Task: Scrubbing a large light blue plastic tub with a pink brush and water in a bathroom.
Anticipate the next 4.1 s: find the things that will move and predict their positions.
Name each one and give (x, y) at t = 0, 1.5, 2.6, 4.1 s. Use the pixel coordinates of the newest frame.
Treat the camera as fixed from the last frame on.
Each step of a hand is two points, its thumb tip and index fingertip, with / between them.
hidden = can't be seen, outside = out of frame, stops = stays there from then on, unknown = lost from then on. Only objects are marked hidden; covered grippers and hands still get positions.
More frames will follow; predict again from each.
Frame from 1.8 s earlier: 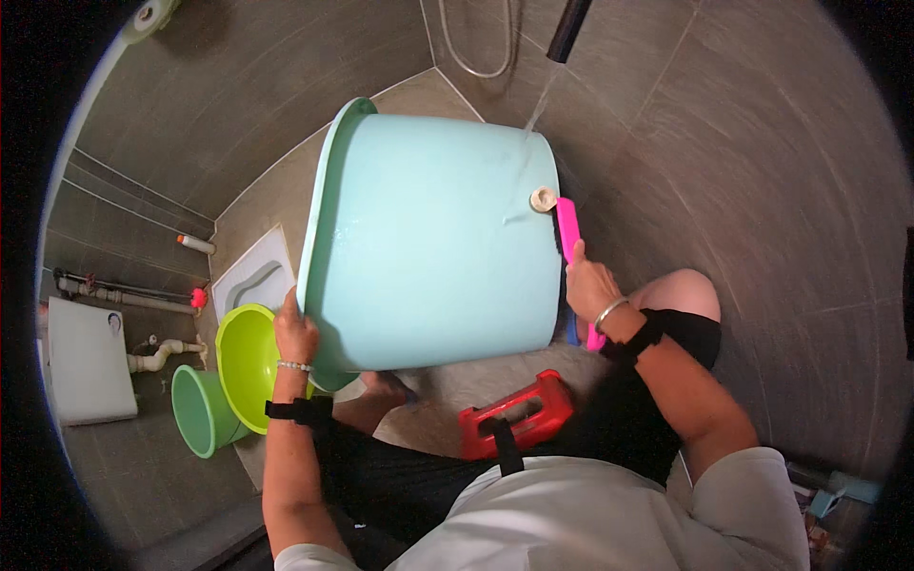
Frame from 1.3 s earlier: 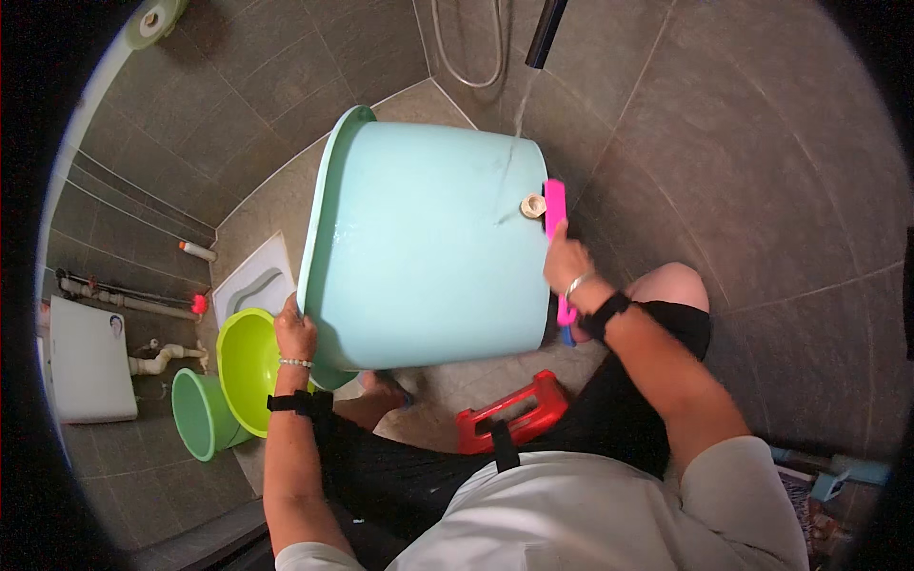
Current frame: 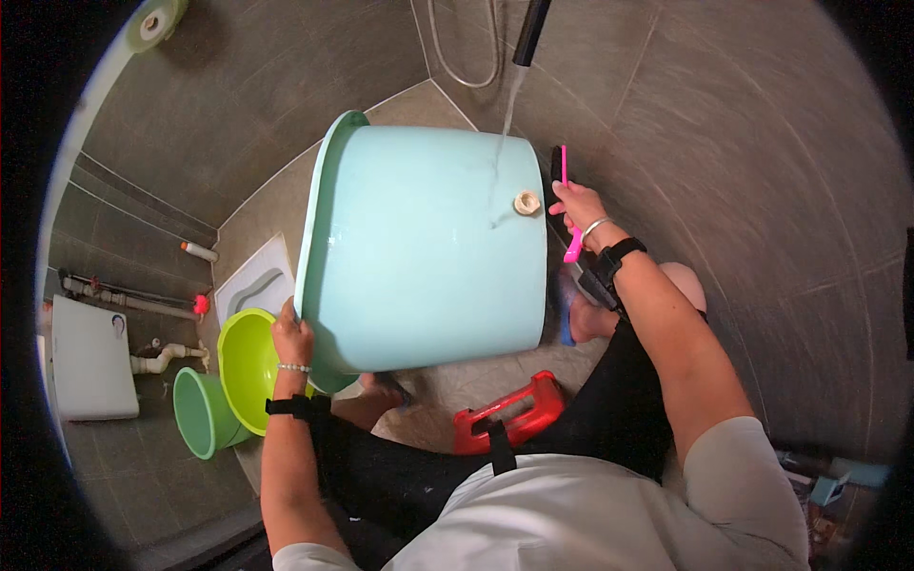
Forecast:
large light blue plastic tub: (417, 247) (388, 198) (394, 213) (452, 173)
pink scrub brush: (566, 198) (547, 190) (529, 214) (599, 220)
left hand: (297, 320)/(298, 298) (287, 212)/(280, 219) (292, 216)/(282, 224) (417, 176)/(406, 151)
right hand: (552, 185)/(552, 187) (523, 213)/(544, 182) (538, 241)/(535, 197) (583, 234)/(612, 203)

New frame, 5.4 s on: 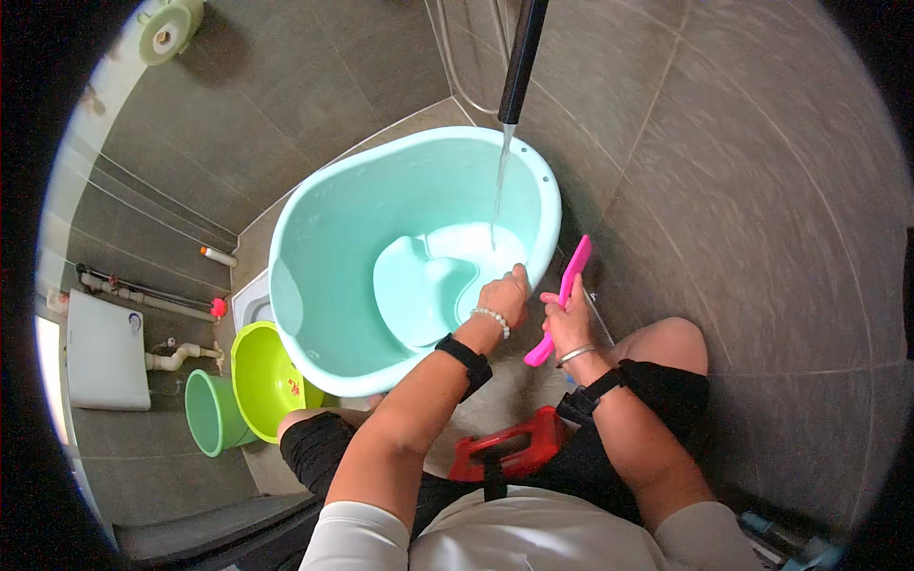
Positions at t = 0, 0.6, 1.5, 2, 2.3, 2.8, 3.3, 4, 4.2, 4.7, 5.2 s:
large light blue plastic tub: (414, 260) (416, 263) (416, 263) (416, 263) (405, 271) (409, 279) stops
left hand: (515, 302)/(512, 280) (501, 249)/(508, 252) (499, 241)/(512, 248) (320, 290)/(308, 283) (295, 321)/(282, 322) (297, 325)/(301, 330) (295, 317)/(295, 312) (293, 328)/(292, 322) stops
right hand: (549, 307)/(577, 274) (553, 303)/(582, 262) (553, 303)/(579, 260) (559, 303)/(586, 262) (565, 302)/(594, 259) (547, 301)/(570, 252) (559, 305)/(580, 260) (556, 310)/(573, 272) (555, 307)/(572, 269) (557, 307)/(576, 267) (558, 304)/(578, 261)

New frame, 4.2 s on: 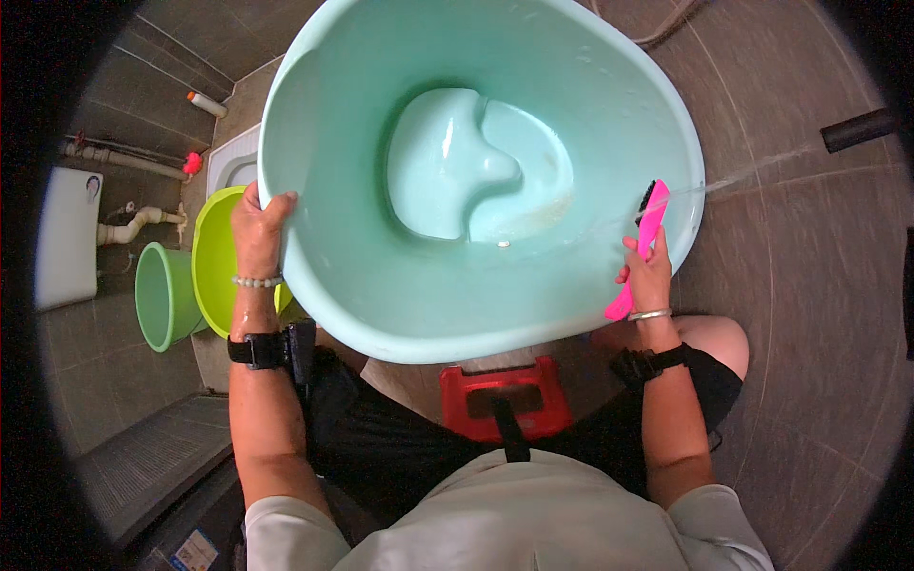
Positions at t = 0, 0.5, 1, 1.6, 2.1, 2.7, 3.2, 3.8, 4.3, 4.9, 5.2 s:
pink scrub brush: (643, 241) (645, 244) (653, 239) (656, 239) (654, 238) (654, 239) (654, 239) (708, 243) hidden hidden hidden
left hand: (289, 197)/(289, 184) (290, 193)/(290, 182) (287, 190)/(290, 187) (282, 177)/(290, 175) (281, 179)/(290, 175) (284, 180)/(292, 178) (284, 187)/(289, 188) (290, 217)/(282, 226) (310, 209)/(296, 212) stops
right hand: (631, 259)/(656, 224) (631, 260)/(661, 224) (635, 257)/(668, 220) (639, 257)/(673, 222) (638, 258)/(670, 222) (639, 258)/(672, 220) (637, 258)/(670, 221) (686, 256)/(712, 227) unknown

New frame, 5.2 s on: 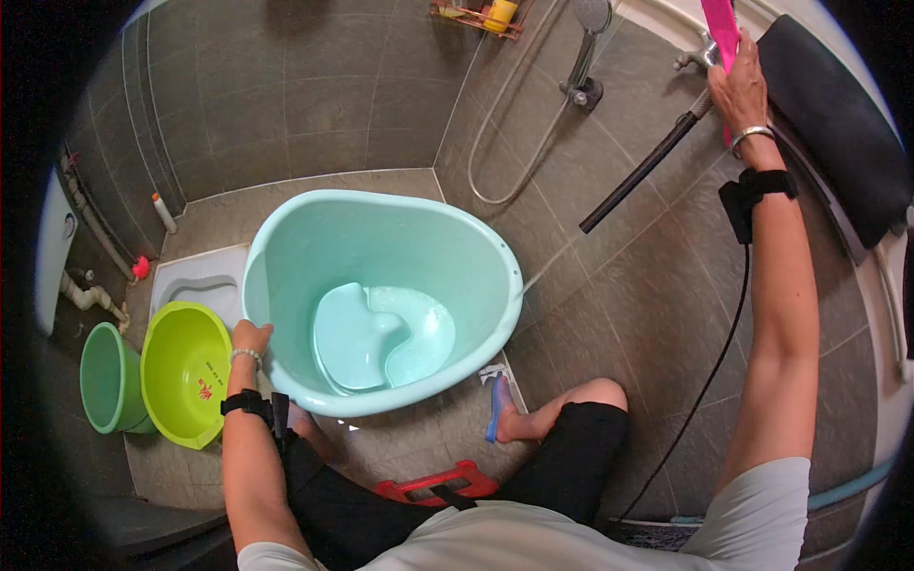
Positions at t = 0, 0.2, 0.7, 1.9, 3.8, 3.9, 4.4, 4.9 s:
large light blue plastic tub: (378, 301) (380, 302) (373, 304) (339, 289) (347, 295) (351, 296) stops
pink scrub brush: (725, 40) (713, 39) (578, 109) (336, 306) (338, 311) (360, 272) (391, 277) (413, 292)
left hand: (268, 327)/(253, 332) (268, 327)/(253, 334) (270, 333)/(256, 337) (282, 344)/(250, 309) (289, 348)/(252, 309) (286, 348)/(248, 314) (291, 332)/(247, 313) (296, 330)/(249, 309)
right hand: (722, 59)/(738, 28) (710, 49)/(725, 20) (590, 156)/(588, 99) (392, 343)/(374, 343) (369, 351)/(361, 329) (387, 313)/(390, 293) (439, 335)/(437, 322) (455, 340)/(463, 329)

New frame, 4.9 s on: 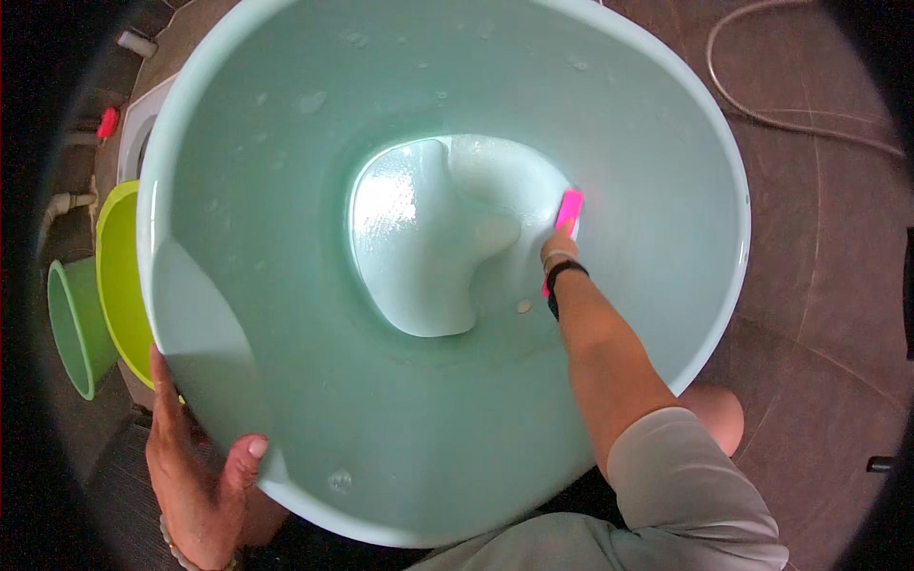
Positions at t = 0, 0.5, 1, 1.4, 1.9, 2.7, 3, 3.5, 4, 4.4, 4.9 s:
large light blue plastic tub: (440, 251) (439, 262) (387, 267) (379, 259) (384, 259) (400, 255) (399, 254) (397, 256) (379, 275) (364, 289) (366, 313)
pink scrub brush: (566, 228) (632, 213) (565, 287) (570, 261) (568, 271) (475, 321) stops
left hand: (272, 442)/(164, 335) (270, 456)/(171, 337) (227, 436)/(167, 311) (225, 406)/(161, 288) (236, 401)/(154, 286) (226, 410)/(140, 302) (218, 411)/(136, 308) (221, 406)/(146, 290) (214, 399)/(151, 283) (205, 394)/(154, 271) (212, 408)/(157, 296)
right hand: (566, 236)/(582, 223) (612, 211)/(615, 203) (592, 266)/(596, 256) (596, 267)/(596, 255) (572, 271)/(581, 274) (599, 252)/(597, 233) (591, 278)/(600, 254) (613, 243)/(612, 215) (635, 257)/(632, 219) (575, 325)/(585, 304) (559, 338)/(571, 320)

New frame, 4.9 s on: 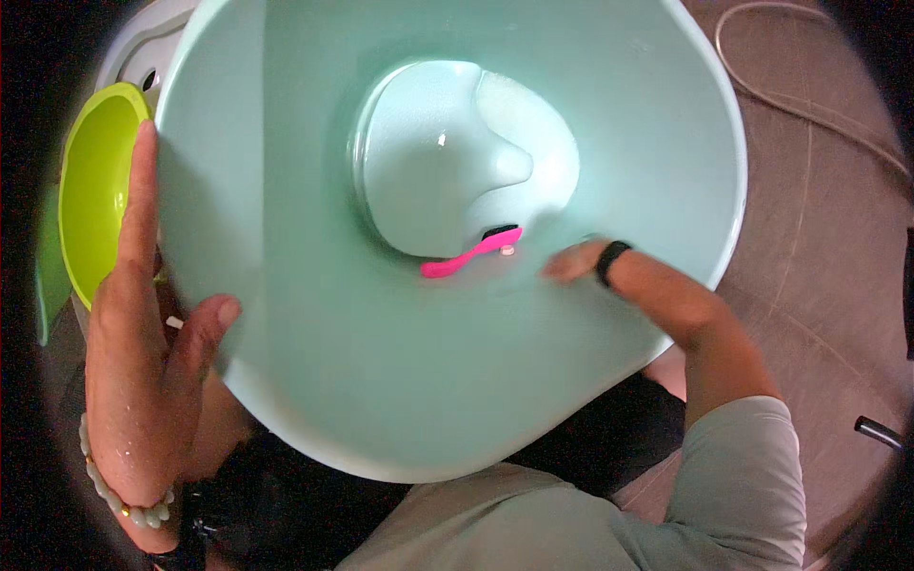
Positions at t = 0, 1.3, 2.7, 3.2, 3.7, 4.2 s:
large light blue plastic tub: (448, 193) (394, 200) (431, 184) (401, 182) (395, 179) (433, 190)
pink scrub brush: (476, 250) (525, 237) (495, 267) (522, 254) (524, 256) (522, 271)
left hand: (206, 330)/(156, 157) (228, 311)/(145, 142) (220, 246)/(209, 77) (217, 240)/(202, 86) (225, 253)/(207, 100) (243, 240)/(232, 85)
right hand: (545, 277)/(552, 262) (529, 253)/(515, 245) (519, 277)/(518, 273) (534, 264)/(534, 264) (542, 266)/(538, 266) (543, 279)/(530, 278)

